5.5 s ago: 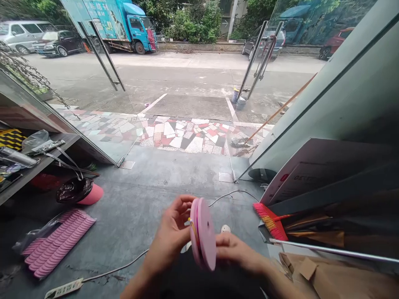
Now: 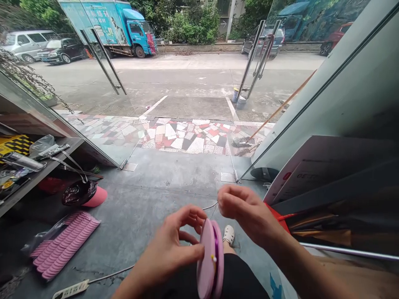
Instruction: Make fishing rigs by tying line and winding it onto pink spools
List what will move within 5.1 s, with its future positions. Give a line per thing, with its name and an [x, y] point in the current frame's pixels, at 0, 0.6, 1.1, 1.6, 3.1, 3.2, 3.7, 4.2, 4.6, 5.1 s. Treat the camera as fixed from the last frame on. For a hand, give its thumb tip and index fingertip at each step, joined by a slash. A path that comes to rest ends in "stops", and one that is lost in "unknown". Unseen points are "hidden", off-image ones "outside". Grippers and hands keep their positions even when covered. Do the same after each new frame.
pink foam spool: [210, 259] [217, 216] [251, 224] outside outside outside outside outside outside outside
left hand: [208, 243]/[205, 221] [209, 211]/[205, 197] [243, 219]/[234, 206] outside outside outside outside outside unknown
right hand: [220, 212]/[220, 228] [243, 239]/[242, 254] [233, 182]/[240, 192] [133, 256]/[145, 262] [96, 226]/[96, 229] [85, 257]/[69, 255] [48, 267]/[59, 273] [68, 222]/[85, 231] [137, 162]/[142, 167] [72, 264]/[79, 275]

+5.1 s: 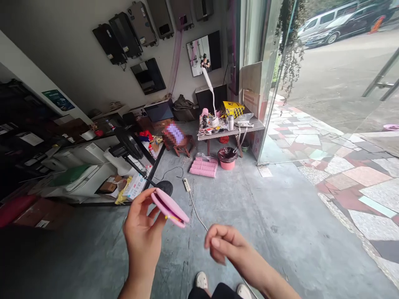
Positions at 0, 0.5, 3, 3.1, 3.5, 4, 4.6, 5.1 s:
pink foam spool: [170, 208] [177, 214] [177, 130] [180, 128] [172, 131] [160, 140] [161, 126] [162, 114]
left hand: [169, 206]/[156, 192] [176, 212]/[173, 200] [177, 132]/[170, 125] [180, 129]/[172, 123] [170, 129]/[166, 129] [157, 138]/[154, 140] [159, 126]/[158, 126] [161, 114]/[159, 112]
right hand: [206, 243]/[201, 247] [173, 183]/[178, 191] unknown

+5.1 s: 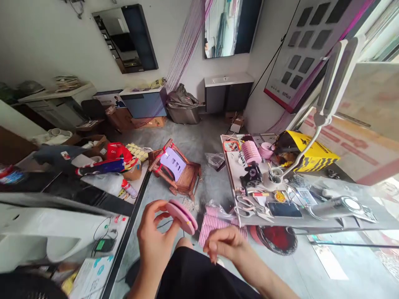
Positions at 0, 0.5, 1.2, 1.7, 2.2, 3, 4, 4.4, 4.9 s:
pink foam spool: [182, 217] [204, 152] [209, 141] [234, 124] [229, 141] [201, 144] [204, 146] [203, 144] [200, 135]
fishing line with beads and stoppers: hidden hidden hidden [234, 132] [229, 147] [204, 149] [206, 151] [204, 145] [203, 139]
left hand: [177, 214]/[168, 201] [200, 151]/[208, 149] [208, 137]/[216, 140] [233, 122]/[239, 120] [228, 139]/[231, 138] [203, 144]/[204, 146] [207, 144]/[208, 148] [206, 143]/[206, 146] [201, 133]/[204, 136]
right hand: [207, 243]/[205, 252] [222, 140]/[221, 147] [223, 133]/[222, 140] [231, 131]/[232, 131] [224, 145]/[230, 146] [203, 147]/[205, 149] [209, 150]/[209, 153] [213, 145]/[212, 148] [204, 137]/[204, 137]

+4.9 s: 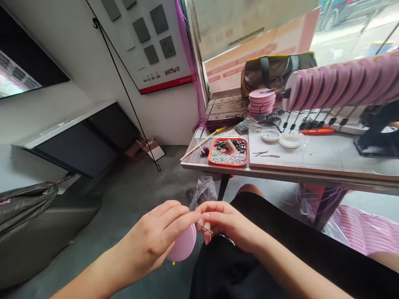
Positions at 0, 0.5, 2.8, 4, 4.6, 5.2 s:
pink foam spool: [182, 242] [170, 244] hidden [153, 228] [149, 230] [155, 234]
fishing line with beads and stoppers: [208, 230] hidden [165, 222] [185, 228] [170, 225] [181, 226]
left hand: [173, 227]/[201, 217] [165, 231]/[189, 221] unknown
right hand: [202, 217]/[197, 220] [186, 222]/[187, 209] [166, 229]/[174, 236] [202, 214]/[204, 203] [164, 235]/[172, 214] [173, 218]/[178, 198]

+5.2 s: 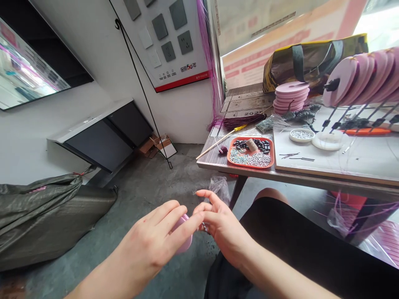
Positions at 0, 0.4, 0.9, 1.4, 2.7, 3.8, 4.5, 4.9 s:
pink foam spool: [180, 233] [186, 235] [171, 222] [183, 214] [214, 217] [215, 212] [232, 220] [235, 219]
fishing line with beads and stoppers: [204, 227] [207, 220] [191, 207] [196, 200] [227, 227] [232, 228] [234, 227] [239, 229]
left hand: [175, 227]/[201, 216] [178, 229]/[206, 221] [157, 217]/[185, 201] [174, 205]/[193, 191] [202, 213]/[213, 203] [210, 206]/[202, 195] [230, 212]/[224, 200] [233, 213]/[231, 201]
right hand: [196, 218]/[199, 197] [204, 209]/[208, 194] [222, 203]/[219, 213] [262, 250]/[252, 237] [228, 228]/[226, 243] [236, 233]/[231, 240] [236, 241]/[236, 227] [239, 236]/[236, 227]

